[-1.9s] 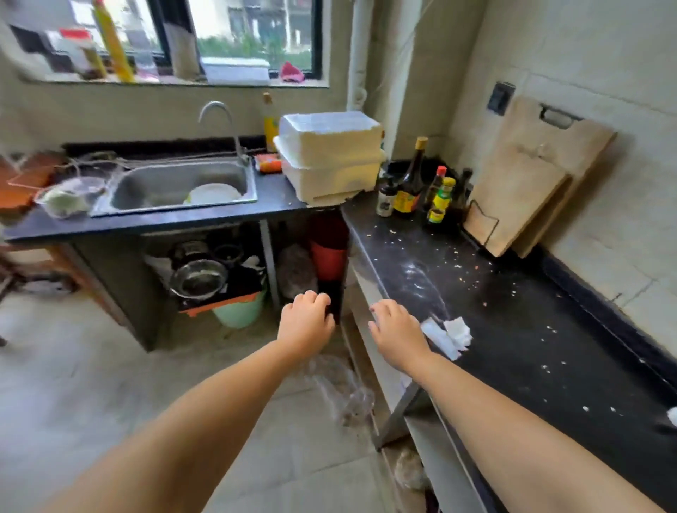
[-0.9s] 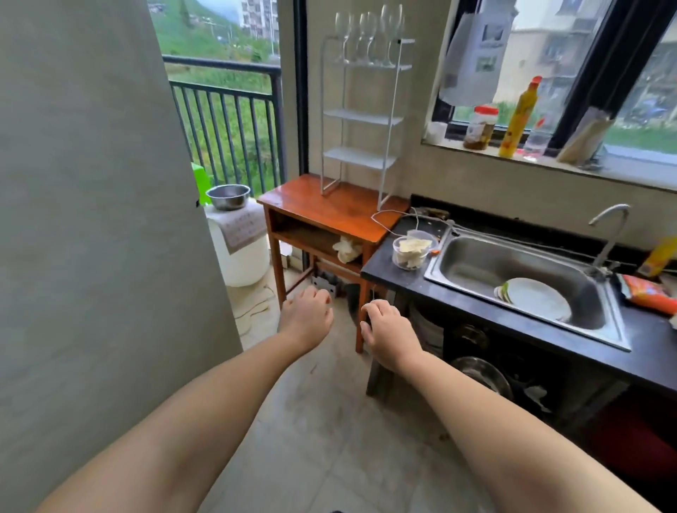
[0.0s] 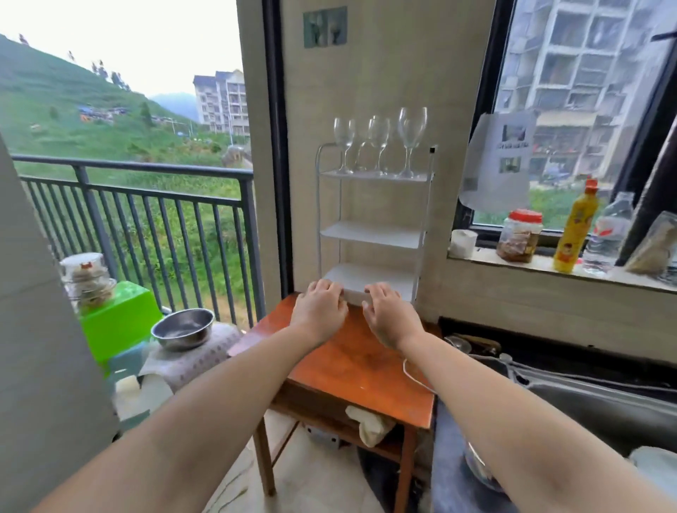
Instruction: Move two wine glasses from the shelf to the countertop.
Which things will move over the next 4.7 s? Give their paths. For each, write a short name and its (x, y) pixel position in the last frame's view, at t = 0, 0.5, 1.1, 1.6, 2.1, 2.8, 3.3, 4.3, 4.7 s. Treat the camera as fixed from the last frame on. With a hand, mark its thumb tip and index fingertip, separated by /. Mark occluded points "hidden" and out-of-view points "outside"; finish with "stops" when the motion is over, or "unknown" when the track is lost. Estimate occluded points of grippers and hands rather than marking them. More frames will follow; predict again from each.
small round wine glass: (379, 142) (379, 142) (380, 141) (361, 127) (358, 222) outside hidden hidden hidden
large wine glass: (410, 137) (410, 137) (412, 136) (395, 127) (404, 217) outside hidden hidden hidden
left hand: (342, 298)/(339, 292) (362, 191)/(363, 191) (379, 159)/(382, 161) (363, 143)/(368, 152) (361, 239)/(364, 248) outside unknown
right hand: (364, 301)/(366, 289) (377, 190)/(382, 186) (411, 162)/(403, 162) (389, 146)/(383, 150) (398, 238)/(387, 241) outside unknown

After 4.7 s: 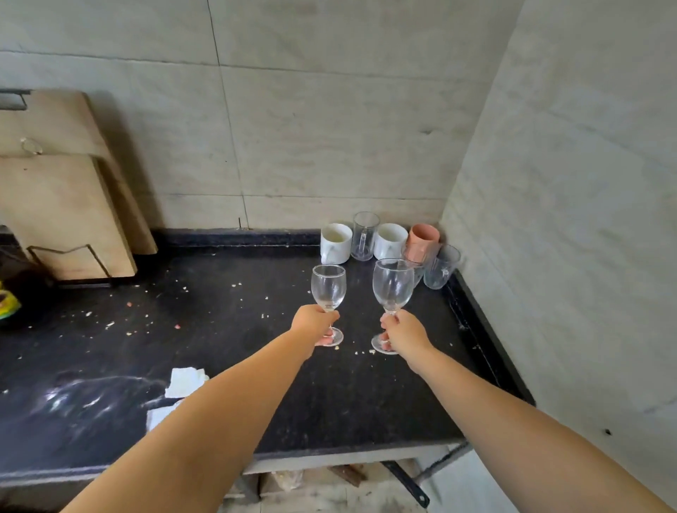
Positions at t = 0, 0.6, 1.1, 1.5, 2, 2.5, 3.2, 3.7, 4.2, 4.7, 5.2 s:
small round wine glass: (329, 298) (349, 264) stops
large wine glass: (391, 297) (381, 256) stops
left hand: (335, 315)/(335, 320) (350, 276)/(352, 278) (348, 279)/(351, 280) (334, 283)/(336, 278) (280, 311)/(267, 308) outside unknown
right hand: (388, 314)/(381, 319) (372, 272)/(369, 275) (371, 274)/(368, 277) (377, 285)/(383, 282) (304, 304)/(295, 294) (116, 500)/(83, 495) unknown

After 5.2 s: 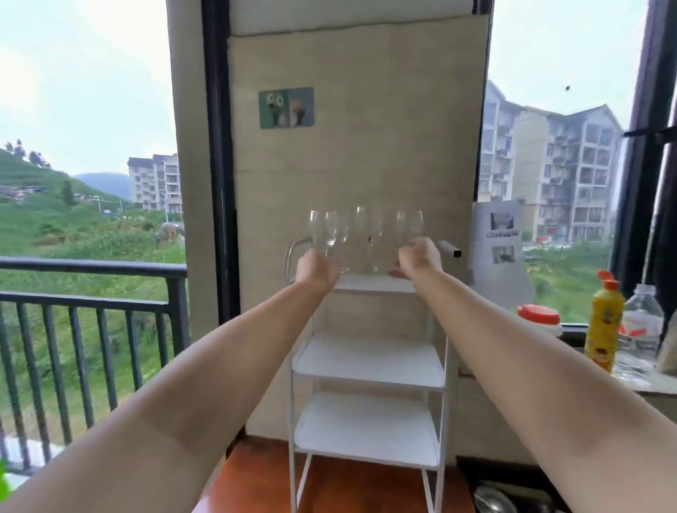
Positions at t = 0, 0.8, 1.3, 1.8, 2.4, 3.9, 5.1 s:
small wine glass: (325, 239) (332, 235) (326, 313) outside hidden hidden hidden
small wine glass: (408, 237) (409, 229) (424, 296) outside hidden hidden hidden
left hand: (334, 258)/(328, 269) (333, 251)/(339, 251) (331, 342)/(337, 353) outside unknown
right hand: (406, 254)/(401, 249) (397, 245)/(392, 242) (404, 318)/(396, 327) outside unknown

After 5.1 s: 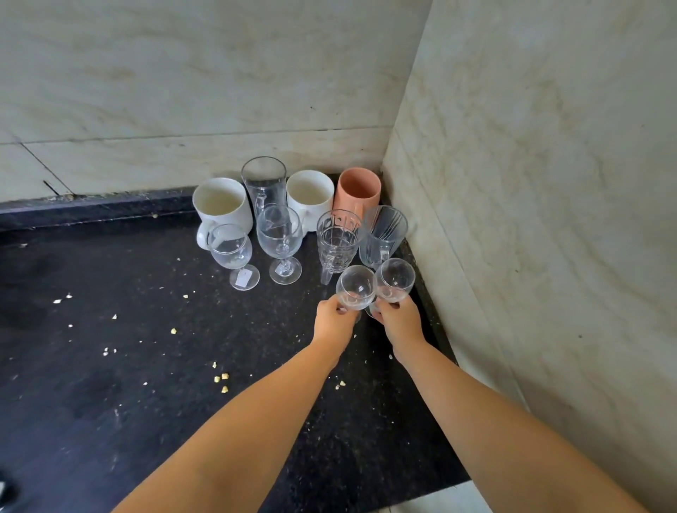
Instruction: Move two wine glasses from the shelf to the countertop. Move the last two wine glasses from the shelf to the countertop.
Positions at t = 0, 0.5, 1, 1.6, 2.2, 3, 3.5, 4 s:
left hand: (359, 307)/(358, 308) (309, 334)/(306, 317) outside/(103, 504) unknown
right hand: (376, 301)/(372, 299) (375, 335)/(367, 333) (172, 466)/(175, 446) unknown

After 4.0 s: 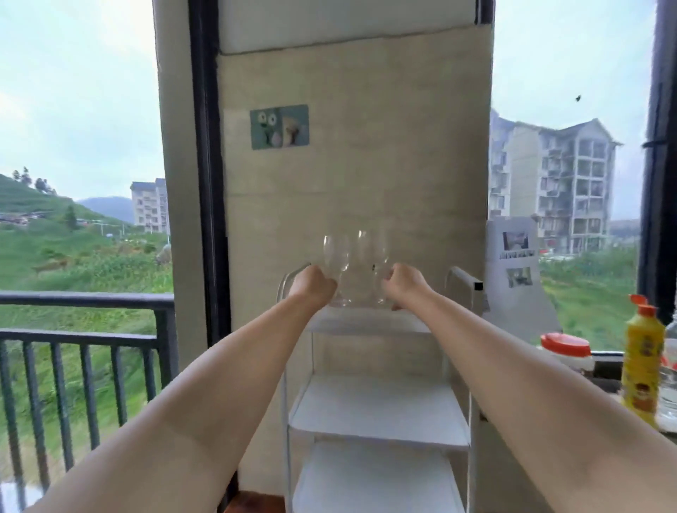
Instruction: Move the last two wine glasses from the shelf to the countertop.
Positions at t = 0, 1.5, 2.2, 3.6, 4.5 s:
slender wine glass: (337, 265) (383, 441) hidden hidden hidden
tall wine glass: (376, 262) (540, 470) hidden hidden hidden
left hand: (327, 283)/(323, 285) (398, 475)/(404, 512) unknown
right hand: (383, 278)/(382, 281) (503, 477)/(497, 508) unknown

